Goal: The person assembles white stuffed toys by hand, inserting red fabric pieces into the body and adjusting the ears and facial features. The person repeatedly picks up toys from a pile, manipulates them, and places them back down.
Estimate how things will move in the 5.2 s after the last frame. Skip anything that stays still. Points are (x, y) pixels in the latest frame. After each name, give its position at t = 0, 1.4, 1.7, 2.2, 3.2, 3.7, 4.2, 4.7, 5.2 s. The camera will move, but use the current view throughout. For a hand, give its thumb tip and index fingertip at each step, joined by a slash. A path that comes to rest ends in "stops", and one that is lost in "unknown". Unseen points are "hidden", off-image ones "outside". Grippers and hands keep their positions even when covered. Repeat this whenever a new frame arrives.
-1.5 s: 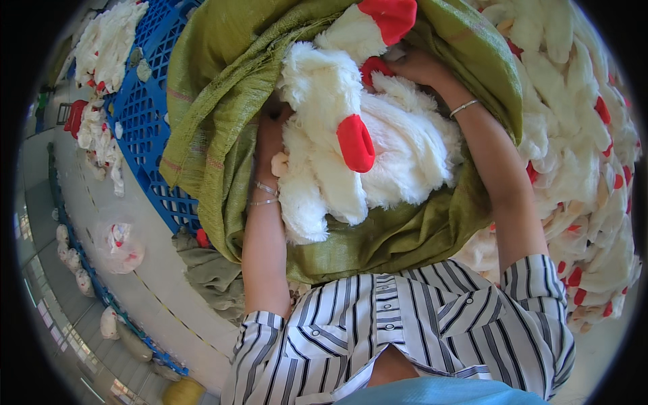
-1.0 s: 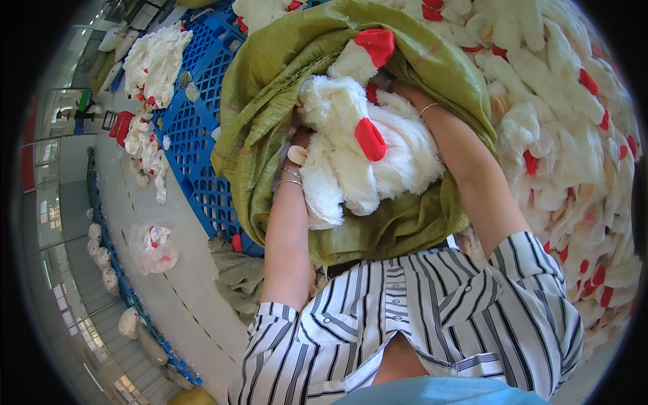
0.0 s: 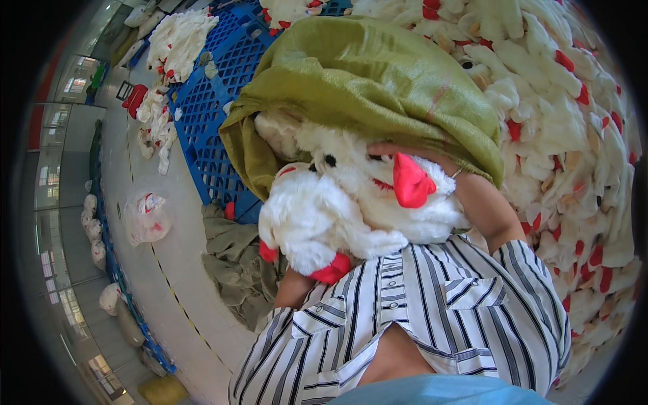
bunch of white plush toy skins: (359, 202) (367, 198) (404, 197) (399, 209) (396, 201) (378, 172) (362, 159) (367, 184) (372, 180)
white plush lamb skin with red feet: hidden (407, 158) (377, 139) (360, 151) (352, 157) (299, 173) (272, 187) (310, 76) (351, 96)
left hand: (318, 269)/(315, 255) (368, 111)/(367, 100) (342, 103)/(339, 88) (316, 148)/(317, 129) (335, 233)/(329, 217) (334, 208)/(333, 195) (244, 197)/(249, 175) (266, 86)/(260, 58) (228, 172)/(226, 168)
right hand: (393, 157)/(375, 147) (427, 120)/(423, 108) (449, 117)/(447, 106) (381, 103)/(378, 90) (430, 156)/(423, 146) (385, 124)/(376, 116) (422, 130)/(420, 111) (426, 86)/(401, 86) (437, 120)/(435, 111)

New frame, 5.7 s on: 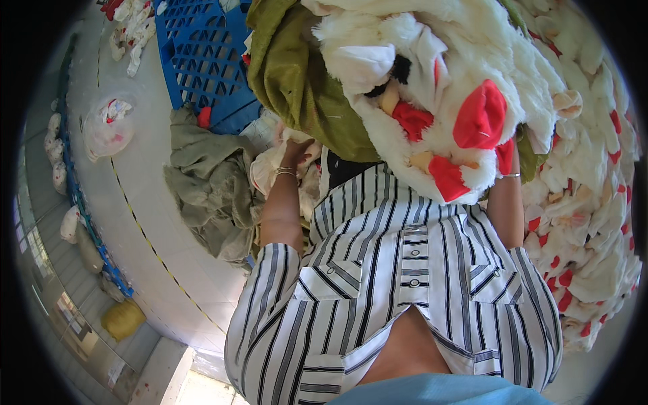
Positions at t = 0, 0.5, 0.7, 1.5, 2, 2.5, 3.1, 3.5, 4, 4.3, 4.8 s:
bunch of white plush toy skins: (430, 116) (437, 116) (428, 114) (506, 194) stops
white plush lamb skin with red feet: (281, 167) (250, 132) (184, 139) (520, 86) (582, 74) hidden (461, 8) (567, 72) (452, 71) (399, 46) (491, 49)
left hand: (314, 139)/(298, 141) (204, 107)/(206, 102) (144, 58)/(144, 47) (285, 168)/(291, 142) (147, 93)/(162, 53) unknown
right hand: (493, 109)/(496, 100) (491, 106)/(493, 97) (489, 104)/(490, 95) (552, 90)/(544, 76) (506, 79)/(507, 61) (600, 76)/(576, 31) (489, 73)/(487, 66) (518, 213)/(505, 206) (501, 69)/(495, 74) (505, 41)/(495, 30) (428, 65)/(420, 34)

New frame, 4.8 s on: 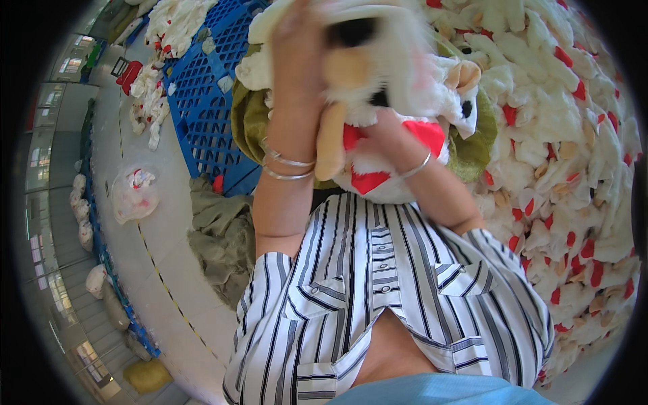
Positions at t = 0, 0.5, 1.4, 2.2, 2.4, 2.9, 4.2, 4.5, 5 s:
white plush lamb skin with red feet: (349, 61) (347, 76) (350, 88) (384, 133) (386, 136) (397, 140) (399, 119) (388, 119) (376, 120)
left hand: (325, 6)/(343, 0) (321, 100)/(321, 87) (262, 128)/(260, 97) (253, 132)/(257, 132) (279, 134)/(286, 126) (402, 114)/(398, 110) (388, 92)/(397, 92) (362, 71)/(377, 74) (303, 61)/(328, 58)
right hand: (332, 97)/(325, 77) (437, 91)/(435, 61) (461, 43)/(453, 36) (482, 63)/(471, 55) (466, 63)/(455, 58) (482, 42)/(473, 36) (378, 188)/(396, 164) (364, 127)/(387, 132) (426, 107)/(421, 118)

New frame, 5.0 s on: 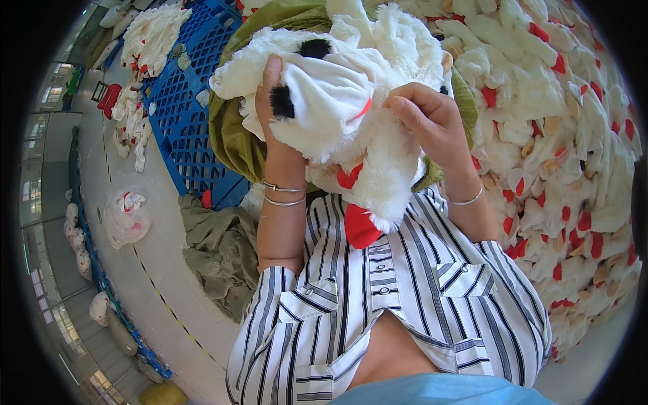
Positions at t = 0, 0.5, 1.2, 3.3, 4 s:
white plush lamb skin with red feet: (349, 116) (350, 114) (376, 108) hidden (360, 79)
left hand: (268, 65)/(295, 59) (300, 74)/(314, 73) (302, 34)/(317, 48) unknown
right hand: (400, 96)/(396, 108) (361, 114)/(351, 94) (464, 88)/(435, 101) unknown

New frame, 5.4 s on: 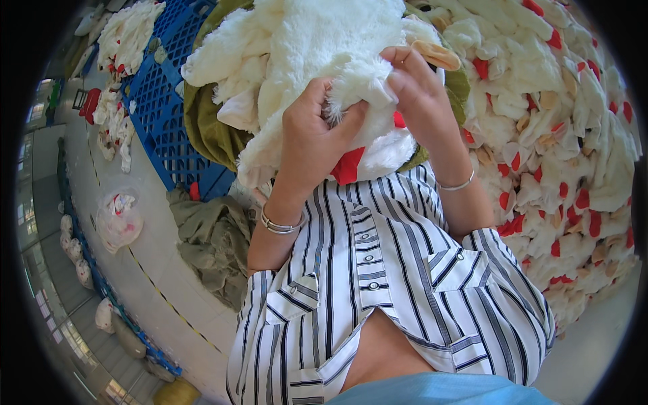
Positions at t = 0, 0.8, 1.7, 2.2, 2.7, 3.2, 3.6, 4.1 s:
white plush lamb skin with red feet: (329, 71) (333, 71) (350, 76) (335, 98) (328, 97) (327, 105) (294, 132) hidden
left hand: (362, 103)/(350, 85) (339, 100)/(351, 96) (339, 83)/(340, 67) (251, 148)/(258, 144) (275, 211)/(270, 202) (287, 85)/(272, 76) (216, 118)/(224, 116) (216, 110)/(223, 120)
right hand: (386, 69)/(379, 58) (378, 102)/(376, 82) (407, 231)/(420, 215) (436, 85)/(428, 100) (411, 54)/(398, 65) (324, 128)/(318, 116) (335, 201)/(339, 202) (420, 42)/(413, 24)

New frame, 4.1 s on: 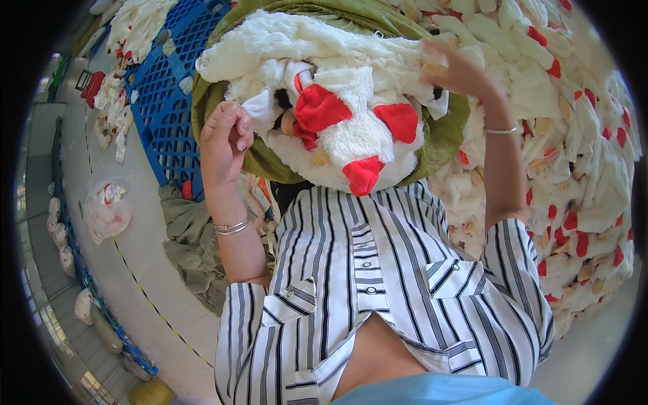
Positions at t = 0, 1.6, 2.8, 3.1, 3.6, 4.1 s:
white plush lamb skin with red feet: (324, 49) (373, 106) (330, 112) (333, 122) (325, 118) (326, 117)

